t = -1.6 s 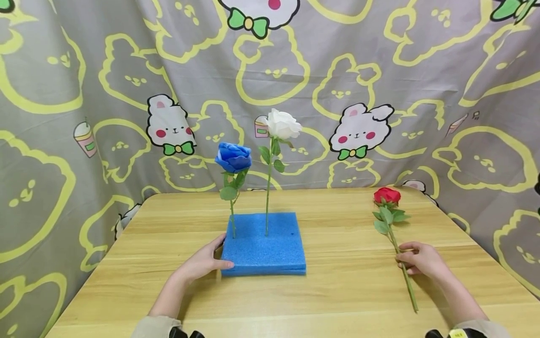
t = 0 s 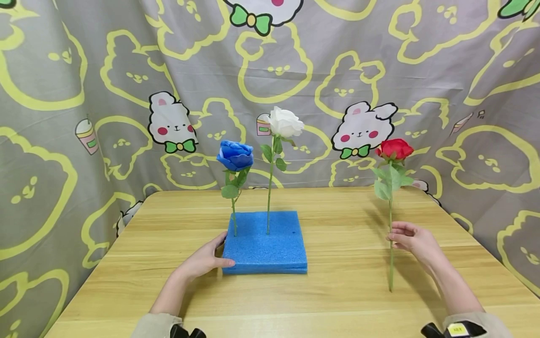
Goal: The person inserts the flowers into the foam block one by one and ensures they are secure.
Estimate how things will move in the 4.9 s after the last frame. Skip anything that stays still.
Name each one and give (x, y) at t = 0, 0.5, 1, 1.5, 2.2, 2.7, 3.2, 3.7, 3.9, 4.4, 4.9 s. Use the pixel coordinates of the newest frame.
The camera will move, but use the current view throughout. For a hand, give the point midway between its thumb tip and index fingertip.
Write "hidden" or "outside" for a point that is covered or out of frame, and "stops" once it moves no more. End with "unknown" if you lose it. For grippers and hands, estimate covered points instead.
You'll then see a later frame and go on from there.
red artificial rose with leafy stem: (391, 186) (387, 172) (376, 157) (356, 146) (330, 138) (316, 143) (310, 148) (307, 153) (304, 155) (300, 161) hidden
right hand: (391, 232) (383, 222) (368, 214) (348, 204) (319, 196) (304, 197) (299, 199) (298, 203) (297, 205) (295, 210) unknown

